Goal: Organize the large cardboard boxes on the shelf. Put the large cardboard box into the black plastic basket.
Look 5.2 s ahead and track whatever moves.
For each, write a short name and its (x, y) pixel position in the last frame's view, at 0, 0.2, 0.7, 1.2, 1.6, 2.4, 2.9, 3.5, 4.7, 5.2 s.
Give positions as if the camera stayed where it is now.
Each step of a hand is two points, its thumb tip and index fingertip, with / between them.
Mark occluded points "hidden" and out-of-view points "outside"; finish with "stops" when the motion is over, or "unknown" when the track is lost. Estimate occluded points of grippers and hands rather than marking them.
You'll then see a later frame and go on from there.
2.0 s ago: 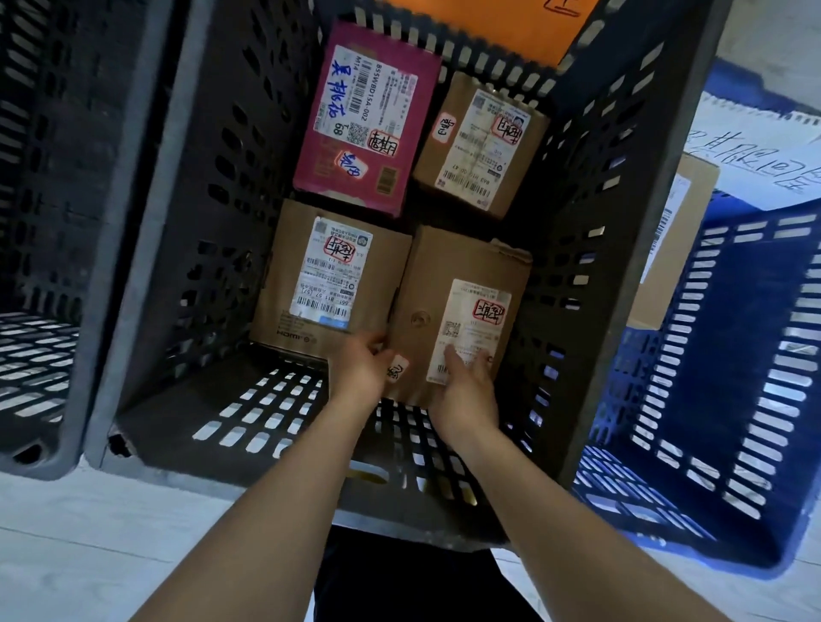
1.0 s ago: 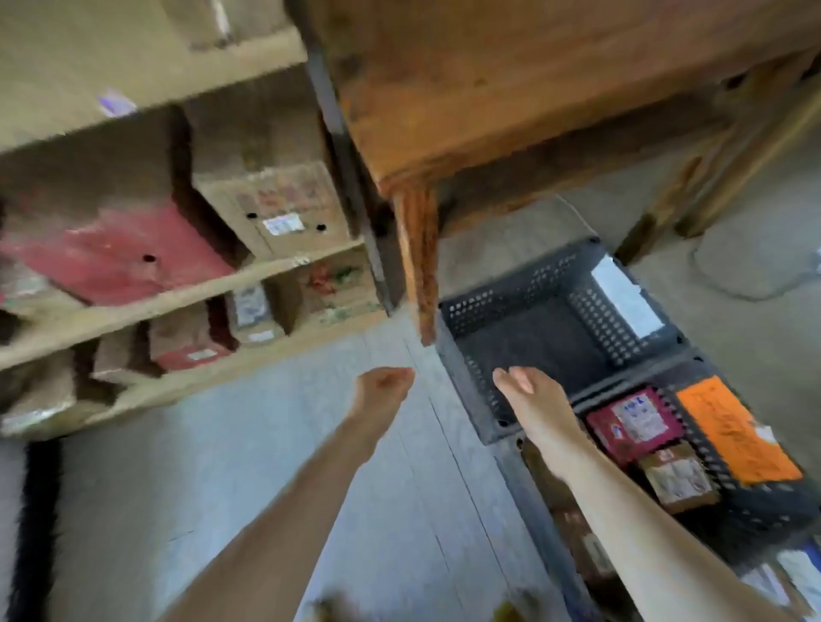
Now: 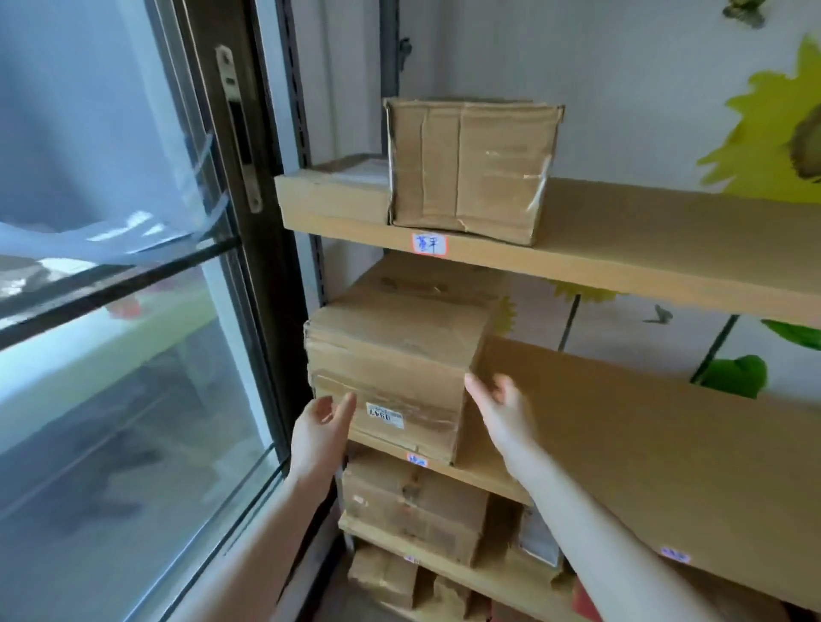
large cardboard box with 0947 sticker: (404, 353) (404, 351) (424, 362) (453, 369) (483, 388) (448, 373) (422, 352) (440, 372) stops
large cardboard box with printed handling symbols: (413, 503) (413, 503) (413, 503) (413, 503) (413, 503) (413, 503) (413, 503) (423, 514) (385, 517) (387, 533)
left hand: (352, 392)/(336, 398) (324, 342)/(297, 348) (331, 334)/(341, 318) (348, 330)/(370, 334) (398, 398)/(388, 369) (348, 369)/(342, 372) (321, 341)/(308, 363) (343, 470)/(335, 486) (311, 561)/(289, 525) (289, 571)/(271, 584)
right hand: (469, 374)/(483, 370) (449, 337)/(464, 348) (521, 406)/(512, 406) (500, 310)/(498, 331) (624, 471)/(619, 473) (503, 437)/(484, 451) (467, 406)/(459, 411) (465, 520)/(483, 520) outside (353, 603)/(360, 579)

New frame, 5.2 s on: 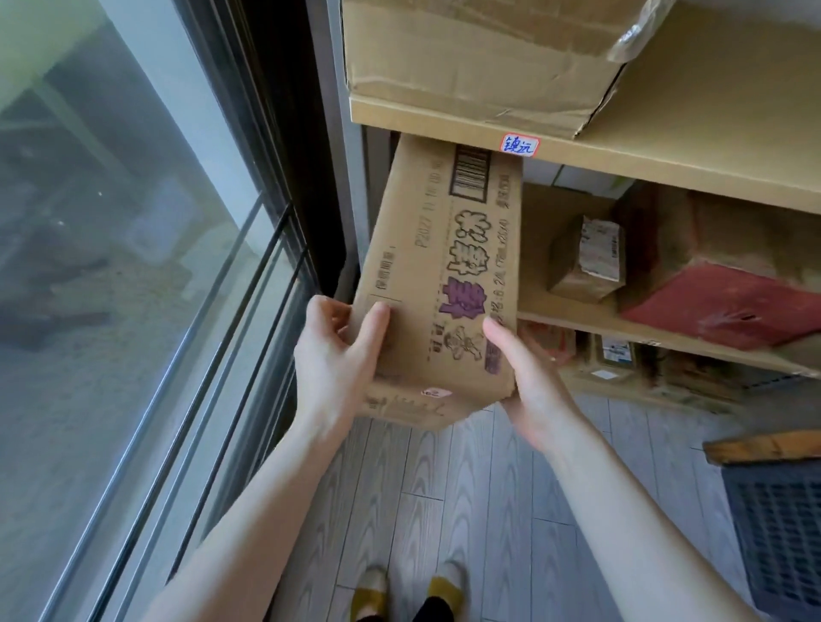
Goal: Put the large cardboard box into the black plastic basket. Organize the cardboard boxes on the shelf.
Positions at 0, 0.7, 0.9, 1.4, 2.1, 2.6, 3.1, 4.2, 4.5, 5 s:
large cardboard box with printed handling symbols: (443, 276) (498, 287) (495, 286) (456, 329) (751, 583) outside outside outside stops
left hand: (383, 299)/(359, 319) (402, 363)/(397, 393) (387, 355)/(397, 390) (357, 369)/(338, 404) (637, 568)/(569, 576) outside outside outside outside (784, 445)/(810, 456)
right hand: (481, 320)/(468, 302) (616, 342)/(589, 329) (623, 347)/(601, 321) (568, 393)/(527, 399) outside outside outside outside outside outside

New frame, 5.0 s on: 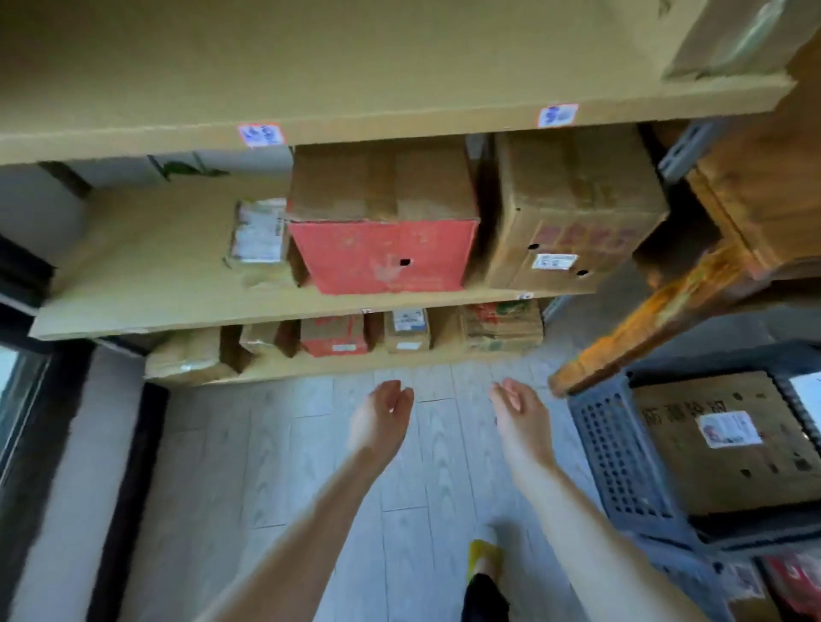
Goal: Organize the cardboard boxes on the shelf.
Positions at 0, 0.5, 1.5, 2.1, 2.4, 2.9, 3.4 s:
large cardboard box with red side: (382, 218) (382, 218) (382, 218) (388, 228) (383, 236) (388, 287) (356, 276)
left hand: (407, 391)/(410, 398) (242, 288)/(230, 293) (232, 256)/(233, 261) (310, 198)/(301, 198) (302, 249)/(296, 245) (268, 346)/(286, 362) (350, 355)/(271, 304)
right hand: (489, 391)/(486, 396) (293, 298)/(303, 297) (276, 256)/(296, 253) (435, 201)/(460, 189) (441, 255)/(464, 236) (487, 341)/(498, 356) (454, 347)/(444, 359)

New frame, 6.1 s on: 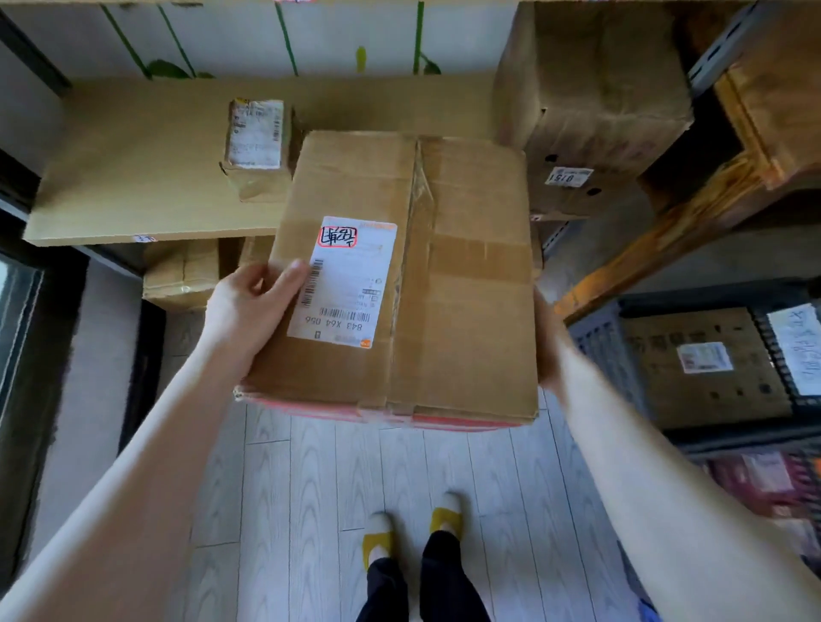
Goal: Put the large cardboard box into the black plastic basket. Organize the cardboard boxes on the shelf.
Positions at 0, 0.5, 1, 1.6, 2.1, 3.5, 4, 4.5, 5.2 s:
large cardboard box with red side: (400, 280) (677, 390) (793, 363) (752, 366) stops
cardboard box with purple print and 0151 sticker: (593, 103) (593, 103) (593, 103) (593, 103) (593, 103) (486, 161) (491, 165) (512, 155) (594, 109)
left hand: (302, 257)/(294, 277) (640, 322)/(610, 319) (767, 299)/(749, 279) (713, 312)/(693, 314) (521, 184)/(519, 194) (428, 163)/(397, 162) (436, 175)/(421, 211) (451, 158)/(437, 153) (531, 76)/(530, 92)

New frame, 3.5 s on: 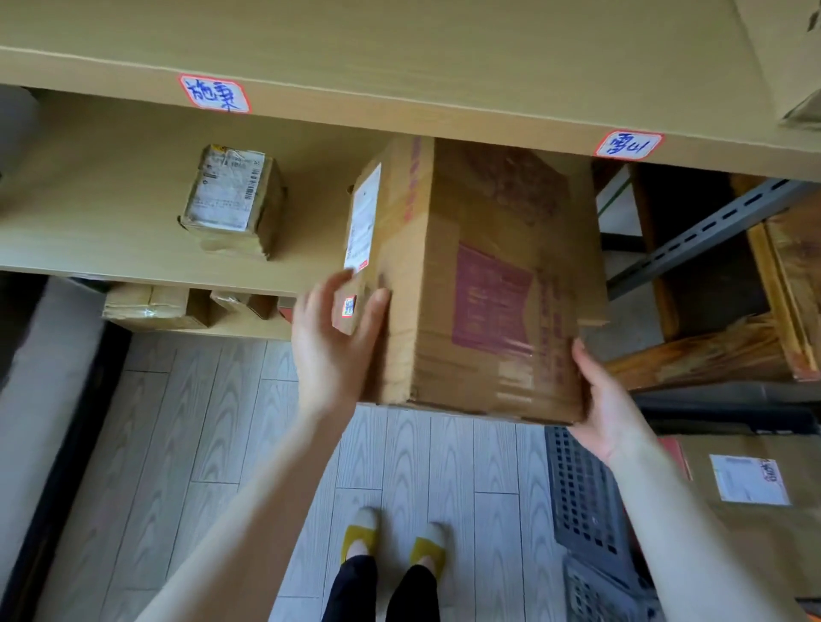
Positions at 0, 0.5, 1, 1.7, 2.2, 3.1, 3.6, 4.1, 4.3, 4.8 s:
cardboard box with purple print and 0151 sticker: (468, 276) (476, 276) (500, 272) (607, 218) (566, 291) (566, 291) (566, 291) (566, 291) hidden hidden
small cardboard box with green and red print: (497, 326) (497, 326) (497, 326) (497, 326) (497, 326) (468, 331) (490, 345) (489, 329) (493, 324) (494, 317)
left hand: (388, 293)/(357, 275) (401, 298)/(384, 325) (417, 288)/(407, 271) (535, 188)/(536, 195) (447, 346)/(447, 360) (447, 327)/(457, 332) (465, 357)/(452, 352) (457, 333)/(454, 328) (462, 331)/(458, 324) (398, 337)/(399, 346)
right hand: (573, 337)/(539, 336) (589, 340)/(572, 328) (590, 312)/(545, 322) (707, 263)/(673, 253) (527, 364)/(522, 375) (500, 342)/(502, 334) (535, 360)/(522, 353) (534, 347)/(529, 347) (533, 350)/(528, 347) (445, 340)/(436, 345)

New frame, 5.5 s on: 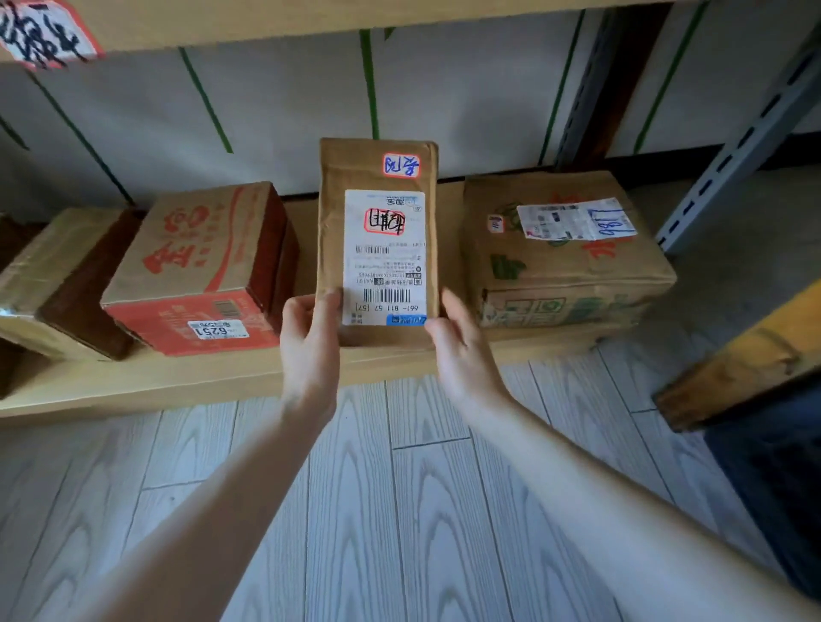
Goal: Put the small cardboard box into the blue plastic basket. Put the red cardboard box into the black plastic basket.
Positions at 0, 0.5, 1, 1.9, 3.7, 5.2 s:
small narrow box with white and blue label: (378, 241) outside hidden hidden hidden hidden
left hand: (333, 289)/(332, 302) outside unknown

